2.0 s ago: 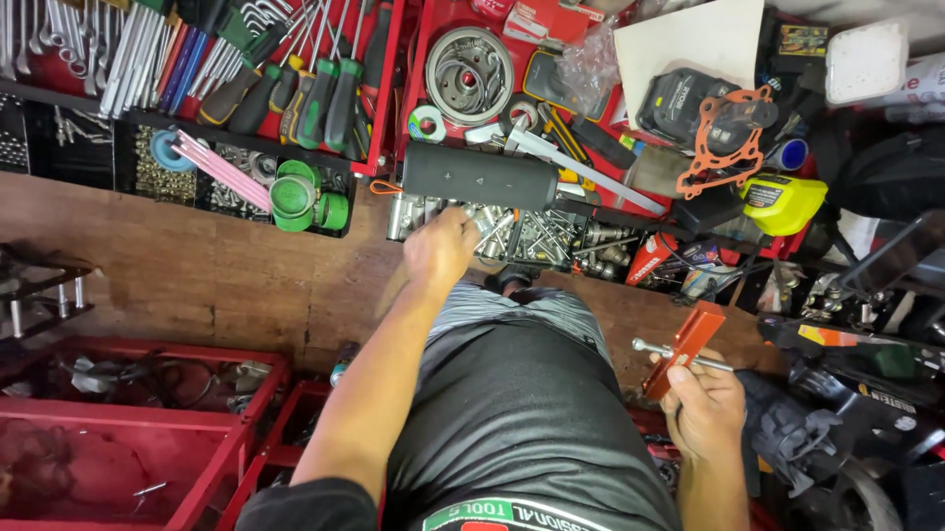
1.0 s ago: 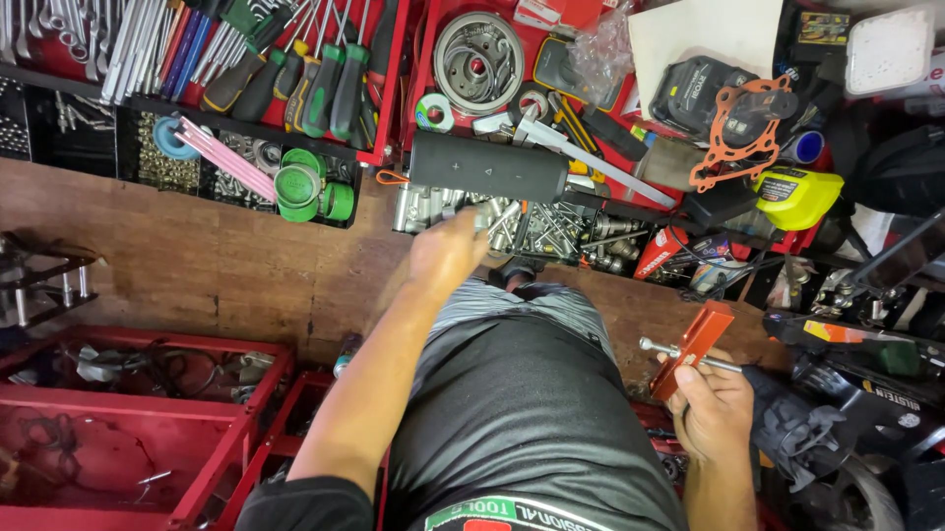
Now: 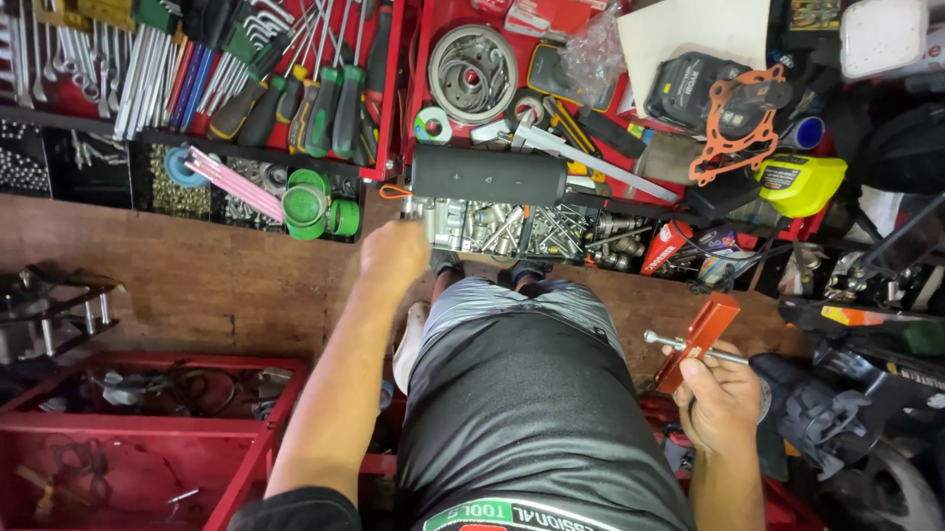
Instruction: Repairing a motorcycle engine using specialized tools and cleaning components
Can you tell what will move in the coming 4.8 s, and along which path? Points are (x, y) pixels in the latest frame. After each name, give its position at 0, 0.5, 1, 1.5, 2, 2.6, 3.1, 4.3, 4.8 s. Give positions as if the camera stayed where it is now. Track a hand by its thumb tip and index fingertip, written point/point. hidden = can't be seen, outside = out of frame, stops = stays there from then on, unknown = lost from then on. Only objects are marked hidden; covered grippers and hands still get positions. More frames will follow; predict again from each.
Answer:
orange slotted bar tool with threaded bolt: (697, 342) (705, 341) (698, 336) (685, 332) (694, 293) (650, 471) outside outside outside
silver cylindrical spacer: hidden hidden hidden hidden (486, 319) outside outside hidden outside
silver cylindrical spacer: hidden (420, 237) (414, 220) (443, 278) (479, 347) outside hidden hidden hidden
left hand: (413, 245)/(423, 248) (426, 236)/(425, 234) (425, 221)/(419, 205) (431, 207)/(416, 221) (478, 330)/(492, 308) outside outside outside outside
right hand: (687, 361)/(692, 348) (693, 360)/(700, 344) (687, 353)/(697, 341) (677, 350)/(683, 333) (698, 312)/(715, 338) (680, 484)/(653, 459) outside outside outside

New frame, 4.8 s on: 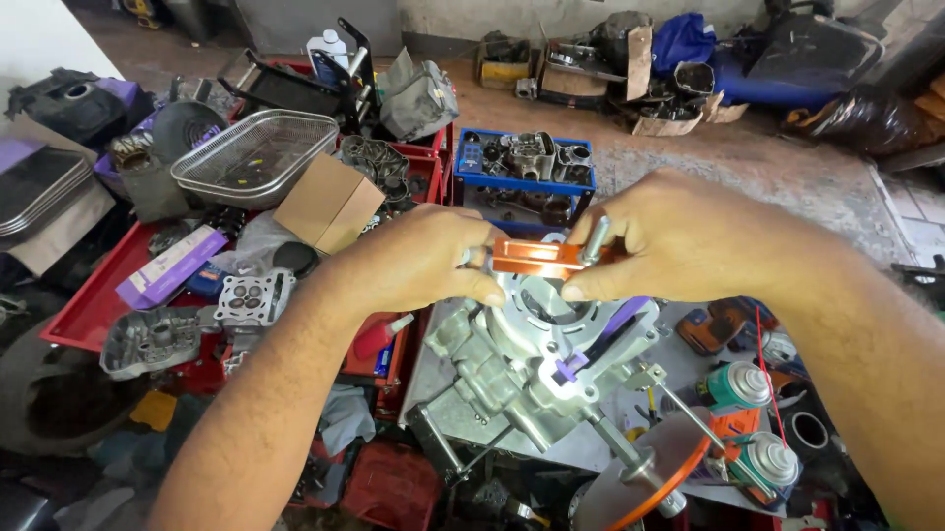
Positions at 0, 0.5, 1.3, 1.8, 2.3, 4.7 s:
orange slotted bar tool with threaded bolt: (549, 260) (534, 259) (534, 260) (559, 249) (603, 261) hidden
silver cylindrical spacer: (470, 257) (412, 195) (492, 230) (543, 220) (597, 232) hidden
left hand: (497, 304)/(514, 256) (413, 225)/(438, 189) (494, 253)/(487, 253) (476, 263)/(474, 162) (290, 412)/(290, 413) (334, 404)/(340, 394)
right hand: (575, 294)/(569, 274) (555, 288)/(553, 275) (548, 288)/(564, 285) (575, 281)/(568, 259) (617, 299)/(616, 278) outside

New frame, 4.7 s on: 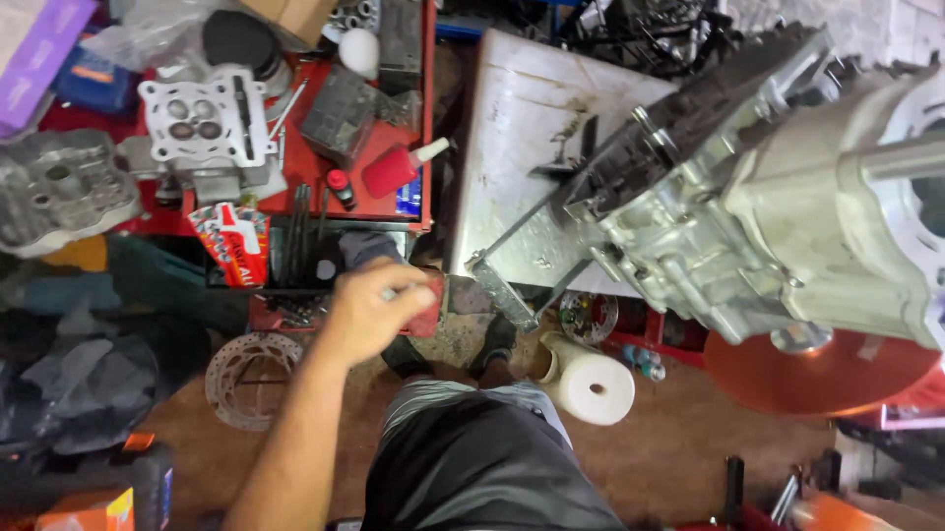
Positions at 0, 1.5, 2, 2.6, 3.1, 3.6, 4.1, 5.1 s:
orange slotted bar tool with threaded bolt: hidden (635, 380) (632, 381) (569, 445) outside outside outside outside
long dark stud bolt: hidden hidden hidden (340, 231) (579, 298) hidden hidden outside
left hand: (431, 292)/(429, 276) (544, 263)/(546, 239) (366, 271)/(359, 264) (326, 264)/(318, 267) (426, 78)/(319, 175) unknown
right hand: (824, 520)/(838, 488) (640, 398)/(635, 381) (632, 402)/(637, 395) (562, 470)/(570, 458) outside outside outside outside

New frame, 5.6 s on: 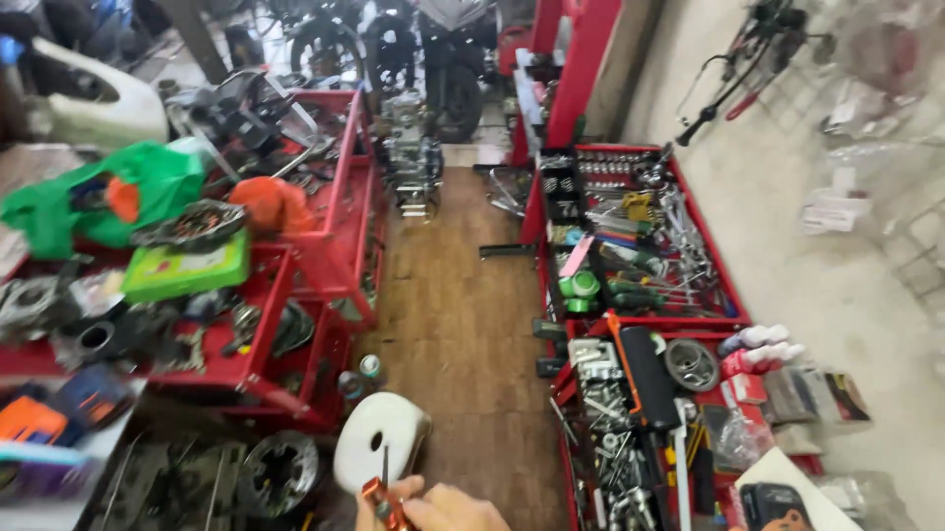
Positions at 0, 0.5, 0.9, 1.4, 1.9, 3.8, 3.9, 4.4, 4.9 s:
orange slotted bar tool with threaded bolt: (387, 506) (508, 400) (528, 344) (542, 336) (572, 406) (429, 438) (417, 447) outside outside
long dark stud bolt: (385, 460) (497, 389) (511, 318) (588, 382) outside hidden hidden hidden outside
left hand: (406, 471)/(392, 478) (497, 403)/(503, 421) (518, 348)/(513, 357) (548, 360)/(538, 345) (591, 469)/(599, 453) (463, 451)/(451, 445) (452, 459)/(440, 443) unknown
right hand: (407, 525)/(405, 518) (509, 387)/(513, 378) (529, 354)/(537, 354) (598, 423)/(602, 416) outside unknown

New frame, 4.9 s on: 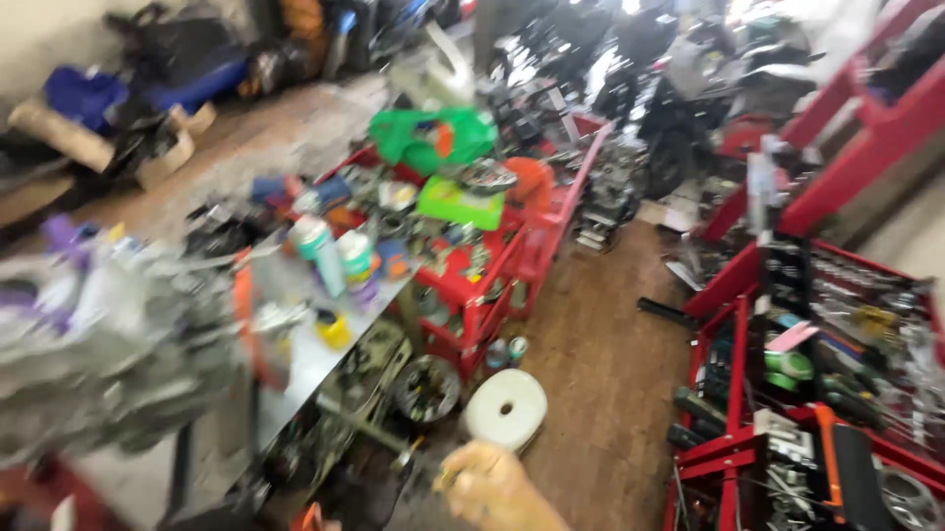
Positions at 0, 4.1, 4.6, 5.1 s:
orange slotted bar tool with threaded bolt: (309, 519) hidden (306, 528) outside
long dark stud bolt: (372, 429) hidden hidden (303, 463)
right hand: (462, 481)/(449, 472) (303, 499)/(275, 437) unknown

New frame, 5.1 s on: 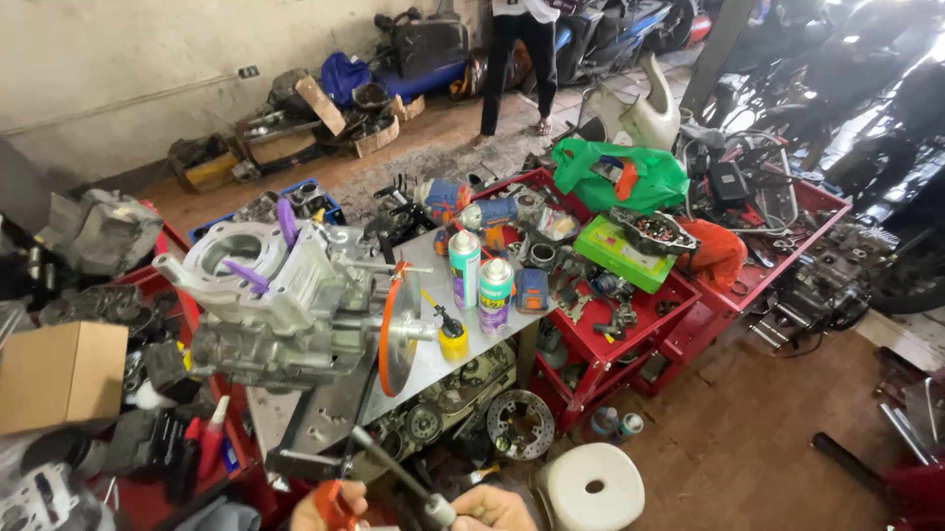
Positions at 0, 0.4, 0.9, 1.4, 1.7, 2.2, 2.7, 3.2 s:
orange slotted bar tool with threaded bolt: (334, 506) (303, 492) (360, 485) (368, 515) (325, 496) (179, 384) (126, 110) (137, 132)
silver cylindrical spacer: (439, 510) (458, 526) (439, 500) (379, 468) (337, 462) (187, 339) (89, 72) (89, 108)
long dark stud bolt: (399, 469) (412, 493) (383, 468) (310, 488) (260, 511) (213, 304) (87, 142) (111, 161)
left hand: (353, 487)/(365, 490) (305, 498)/(302, 455) (365, 509)/(338, 484) (368, 514)/(347, 492) (314, 520)/(309, 496) outside/(112, 470) (81, 169)/(69, 169) (113, 174)/(118, 178)
right hand: (457, 517)/(456, 519) outside (458, 512)/(455, 508) (412, 470)/(417, 452) outside/(383, 431) (240, 411)/(200, 297) (179, 133)/(150, 74) (186, 143)/(66, 58)

